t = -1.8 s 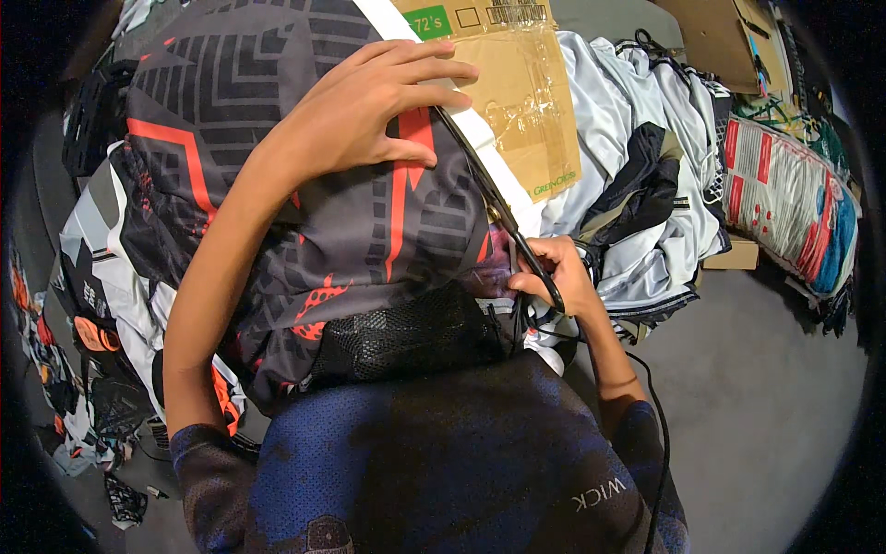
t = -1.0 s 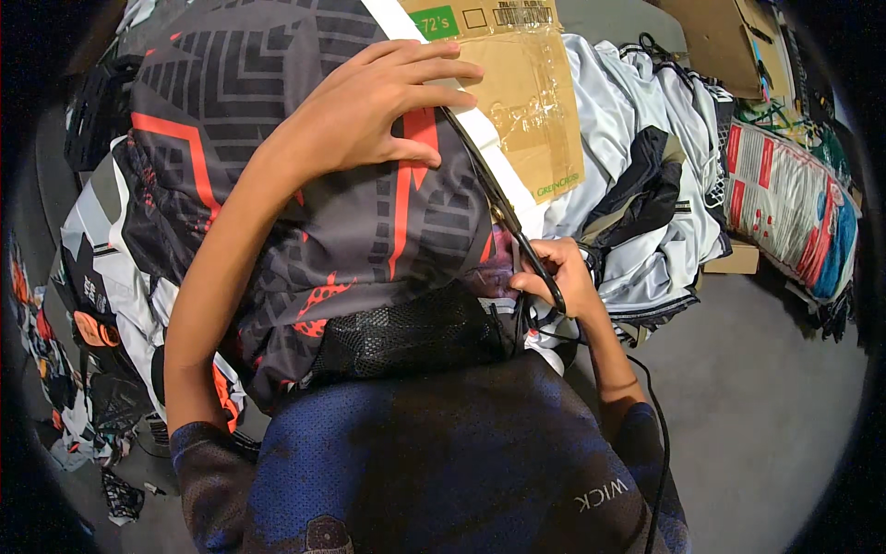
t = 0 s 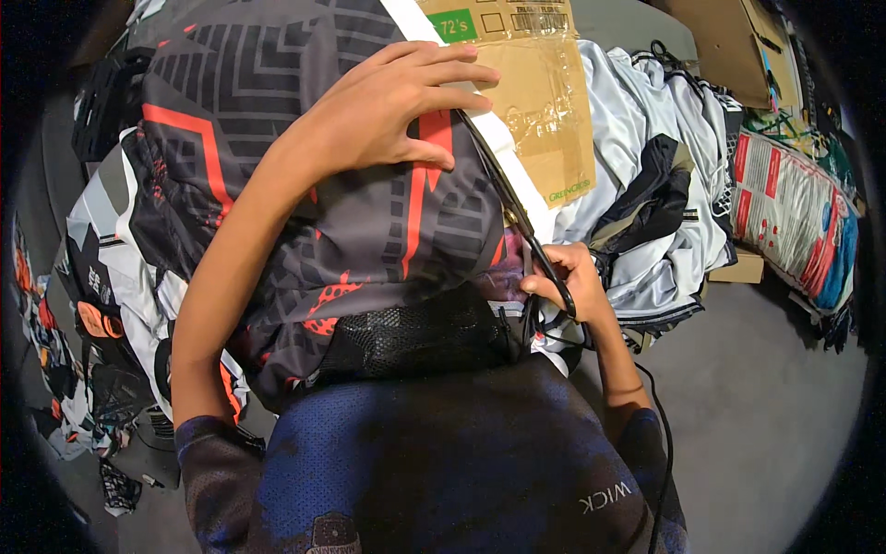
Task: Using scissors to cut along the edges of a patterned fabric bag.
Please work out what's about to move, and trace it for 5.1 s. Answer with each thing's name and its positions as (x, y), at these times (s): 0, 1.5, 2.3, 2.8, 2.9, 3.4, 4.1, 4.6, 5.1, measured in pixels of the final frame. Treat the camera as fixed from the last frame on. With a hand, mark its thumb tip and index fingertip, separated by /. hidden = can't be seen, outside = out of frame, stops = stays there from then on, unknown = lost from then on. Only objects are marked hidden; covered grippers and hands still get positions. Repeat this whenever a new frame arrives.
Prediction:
large black scissors: (516, 216) (522, 215) (505, 179) (503, 178) (504, 178) (501, 179) (502, 178) (501, 178) (497, 165)
gray and red patterned fabric with white edge: (327, 180) (329, 176) (315, 164) (318, 162) (319, 162) (317, 163) (317, 162) (311, 158) (303, 153)
left hand: (440, 151)/(487, 101) (436, 131)/(460, 86) (413, 102)/(430, 50) unknown
right hand: (517, 284)/(557, 288) (524, 285)/(559, 286) (511, 262)/(543, 259) (503, 258)/(546, 260) (504, 258)/(548, 260) (504, 257)/(548, 260) (506, 256)/(553, 256) (506, 256)/(554, 258) (505, 251)/(536, 254)

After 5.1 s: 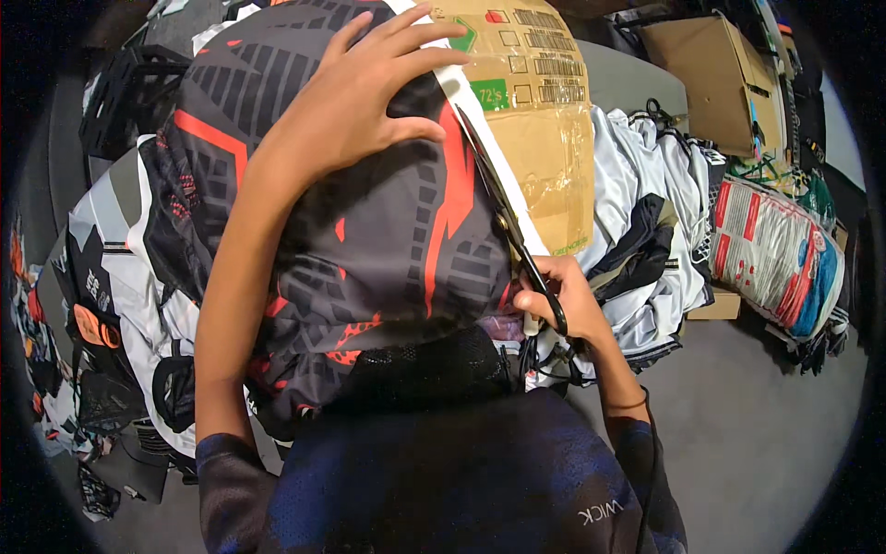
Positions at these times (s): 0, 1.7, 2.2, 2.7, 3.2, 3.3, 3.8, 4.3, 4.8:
large black scissors: (508, 223) (507, 199) (506, 199) (506, 200) (508, 212) (528, 227) (436, 106) (374, 130) (379, 151)
gray and red patterned fabric with white edge: (346, 201) hidden (345, 192) (344, 193) (343, 194) (345, 191) (286, 196) stops
right hand: (512, 300)/(537, 302) (508, 273)/(536, 281) (507, 272)/(536, 282) (502, 270)/(538, 283) (514, 282)/(548, 292) (542, 303)/(555, 307) (422, 275)/(463, 242) (370, 316)/(415, 279) (382, 345)/(407, 309)

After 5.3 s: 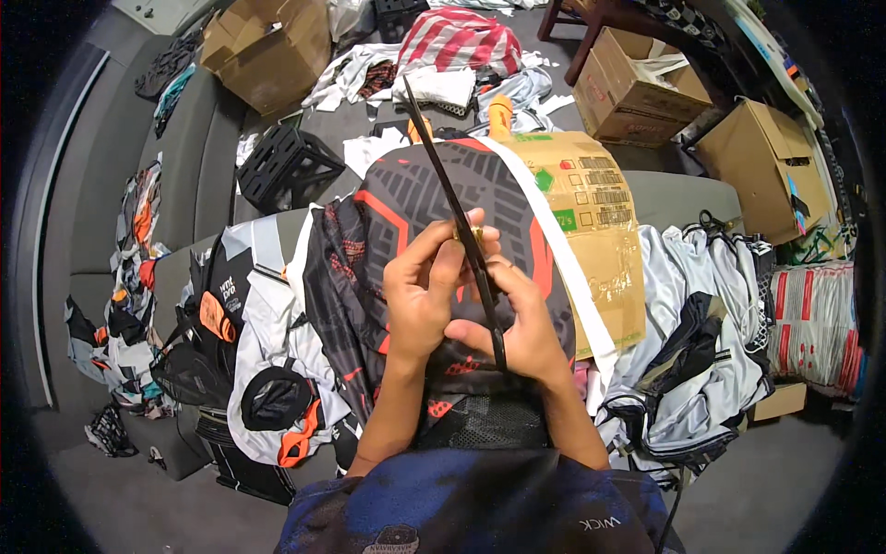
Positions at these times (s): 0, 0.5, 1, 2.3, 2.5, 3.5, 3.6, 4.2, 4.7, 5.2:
large black scissors: (465, 234) (466, 236) (465, 234) (474, 249) (474, 251) (479, 271) (485, 273) (508, 292) (523, 305) (496, 231)
left hand: (455, 244)/(474, 217) (457, 248)/(472, 212) (458, 249)/(476, 212) (457, 255)/(468, 210) (458, 257)/(470, 208) (461, 277)/(486, 223) (467, 276)/(490, 223) (495, 296)/(521, 255) (511, 312)/(546, 284) (483, 232)/(487, 189)
right hand: (442, 328)/(469, 290) (444, 332)/(480, 302) (453, 321)/(485, 294) (456, 354)/(466, 319) (456, 356)/(466, 320) (497, 274)/(495, 270) (501, 277)/(498, 272) (516, 289)/(506, 289) (536, 296)/(519, 289) (488, 350)/(487, 313)

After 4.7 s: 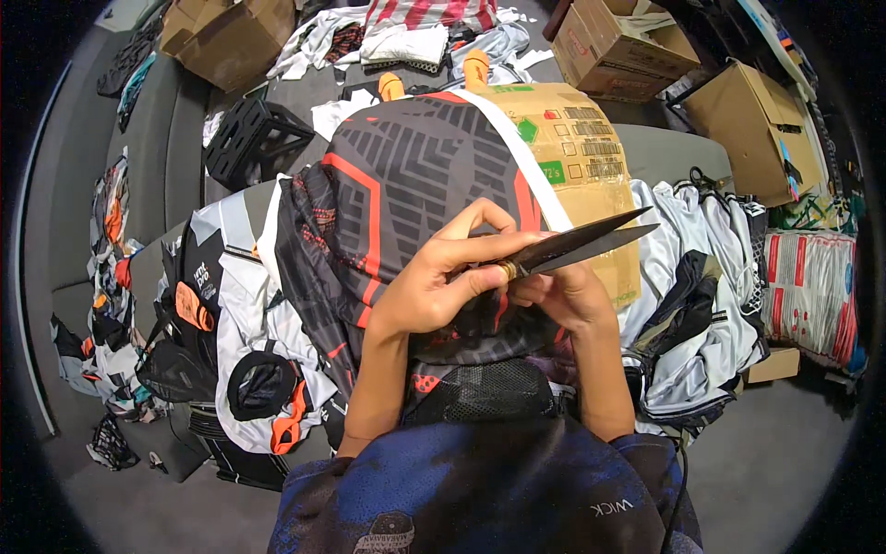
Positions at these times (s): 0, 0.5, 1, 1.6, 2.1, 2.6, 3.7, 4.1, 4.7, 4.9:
large black scissors: (514, 267) (480, 188) (601, 171) (573, 158) (568, 169) (532, 144) (564, 339) (549, 320) (532, 294) (529, 292)
gray and red patterned fabric with white edge: (410, 227) (410, 227) (418, 231) (417, 227) (416, 229) (391, 258) (408, 270) stops
left hand: (501, 276)/(539, 244) (465, 189)/(468, 142) (472, 351)/(495, 320) (430, 368)/(443, 335) (431, 339)/(438, 320) (412, 409)/(409, 406) (524, 341)/(545, 290) (532, 351)/(556, 286) stops
right hand: (527, 257)/(508, 249) (478, 318)/(475, 278) (582, 276)/(563, 243) (571, 218)/(543, 227) (572, 230)/(540, 239) (526, 215)/(508, 224) (572, 409)/(586, 400) (559, 398)/(581, 397) (530, 361)/(547, 364) (529, 358)/(545, 362)

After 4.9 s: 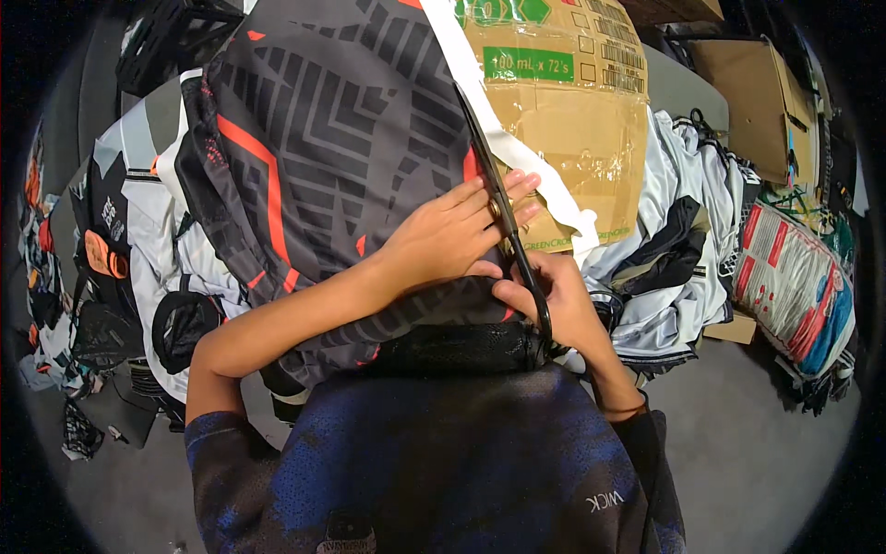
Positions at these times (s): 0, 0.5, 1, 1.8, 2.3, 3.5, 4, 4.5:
large black scissors: (503, 208) (505, 211) (501, 205) (497, 191) (495, 183) (495, 175) (492, 161) (490, 147)
left hand: (501, 278)/(534, 205) (501, 278)/(539, 208) (498, 279)/(537, 208) (493, 256)/(537, 209) (494, 252)/(537, 208) (494, 253)/(537, 209) (495, 264)/(535, 210) (492, 268)/(530, 210)
right hand: (497, 292)/(515, 296) (504, 295)/(521, 300) (499, 289)/(520, 295) (489, 276)/(513, 285) (485, 270)/(509, 281) (486, 261)/(511, 273) (487, 247)/(513, 261) (489, 233)/(512, 251)

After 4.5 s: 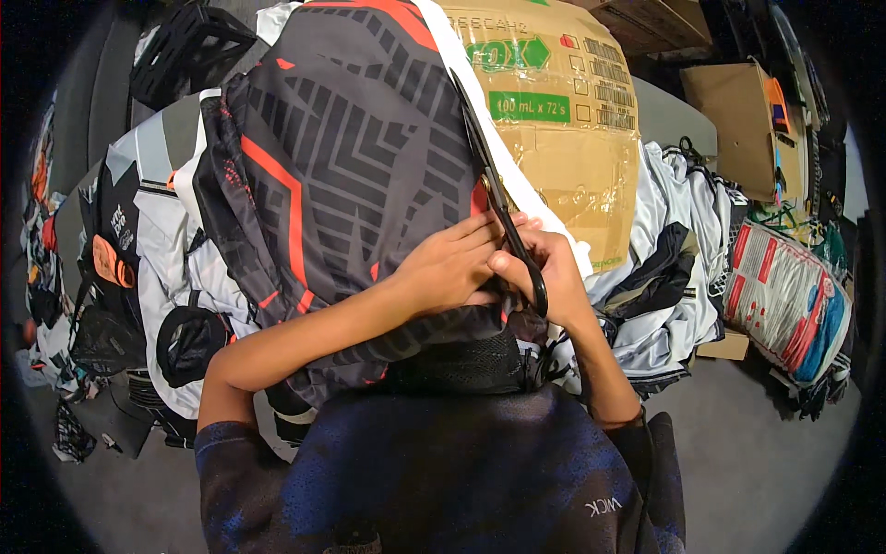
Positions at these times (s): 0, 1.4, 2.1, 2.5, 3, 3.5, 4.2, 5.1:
large black scissors: (494, 183) (484, 150) (479, 129) (474, 118) (469, 105) (466, 94) (461, 88) (550, 72)
left hand: (494, 295)/(530, 240) (492, 299)/(506, 265) (489, 301)/(515, 261) (492, 303)/(526, 257) (495, 304)/(526, 260) (498, 305)/(534, 257) (500, 306)/(533, 258) (400, 210)/(422, 159)
right hand: (492, 262)/(513, 279) (481, 221)/(496, 242) (477, 198)/(490, 223) (473, 180)/(487, 209) (470, 168)/(486, 201) (467, 154)/(488, 191) (460, 146)/(491, 187) (522, 147)/(529, 151)

